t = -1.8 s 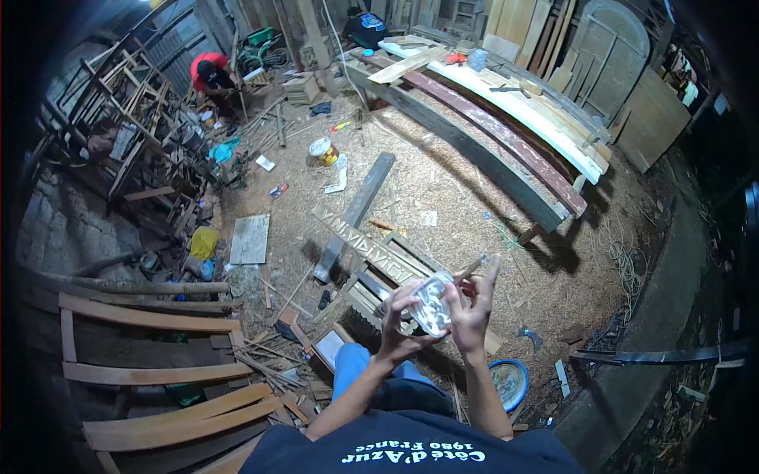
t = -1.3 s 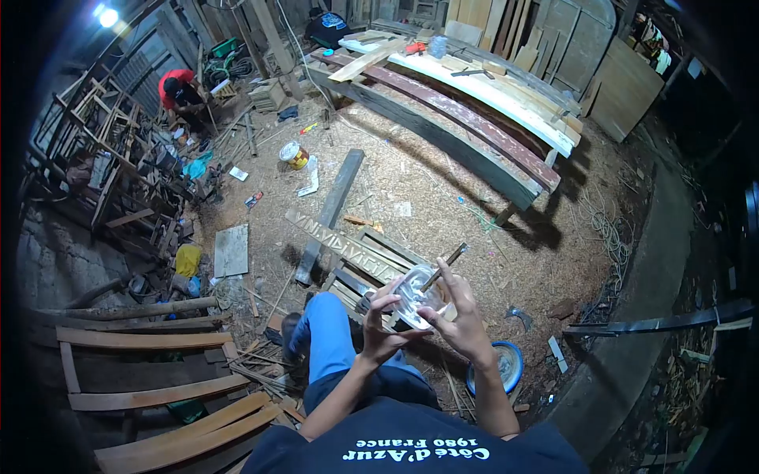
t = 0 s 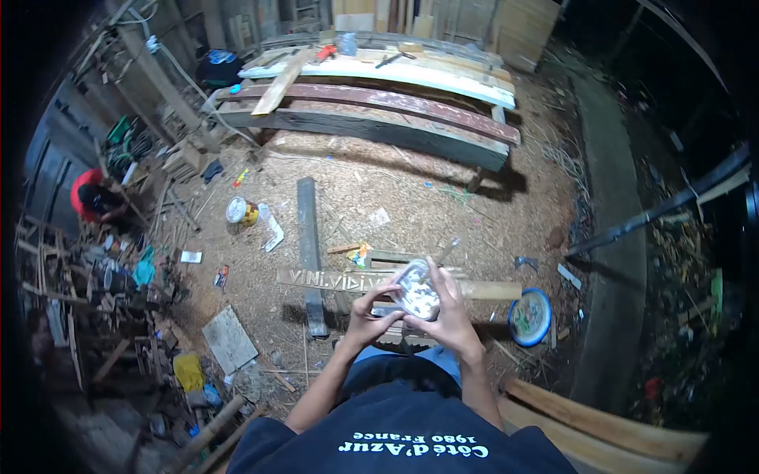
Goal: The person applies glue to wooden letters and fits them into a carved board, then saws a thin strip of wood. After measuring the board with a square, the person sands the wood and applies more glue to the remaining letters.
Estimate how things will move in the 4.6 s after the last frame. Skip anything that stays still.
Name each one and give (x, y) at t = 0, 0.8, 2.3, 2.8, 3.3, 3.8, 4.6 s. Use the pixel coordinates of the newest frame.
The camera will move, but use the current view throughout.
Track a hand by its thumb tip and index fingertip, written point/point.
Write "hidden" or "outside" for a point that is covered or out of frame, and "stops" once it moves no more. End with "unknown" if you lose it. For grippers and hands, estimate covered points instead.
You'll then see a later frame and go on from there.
clear plastic glue container with applicator stick: (416, 292) (468, 305) (409, 324) (403, 319) (389, 314) (387, 316) (382, 321)
left hand: (403, 311)/(397, 282) (465, 324)/(468, 274) (406, 333)/(404, 314) (397, 330)/(398, 310) (385, 325)/(384, 306) (387, 329)/(383, 308) (382, 331)/(384, 311)
right hand: (406, 314)/(431, 253) (478, 324)/(495, 273) (415, 331)/(418, 310) (405, 331)/(410, 308) (398, 324)/(397, 308) (399, 320)/(398, 304) (402, 316)/(399, 301)

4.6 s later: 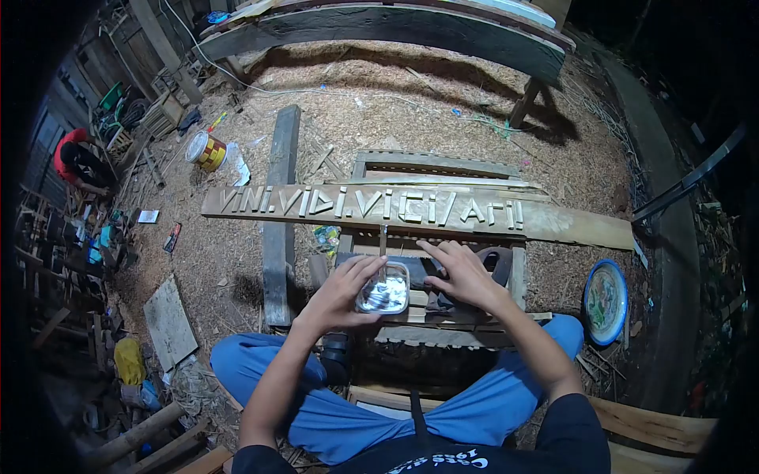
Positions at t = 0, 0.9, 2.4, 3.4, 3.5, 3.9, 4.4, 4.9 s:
left hand: (379, 311)/(385, 253) (374, 316)/(383, 254) (417, 281)/(421, 254) (414, 243)/(420, 185) (417, 242)/(423, 184) (435, 237)/(439, 180) (439, 233)/(445, 179) (436, 234)/(447, 181)
right hand: (429, 276)/(422, 238) (443, 258)/(429, 239) (480, 260)/(480, 236) (486, 234)/(500, 179) (491, 236)/(505, 177) (503, 241)/(521, 179) (508, 238)/(518, 191) (511, 236)/(513, 200)

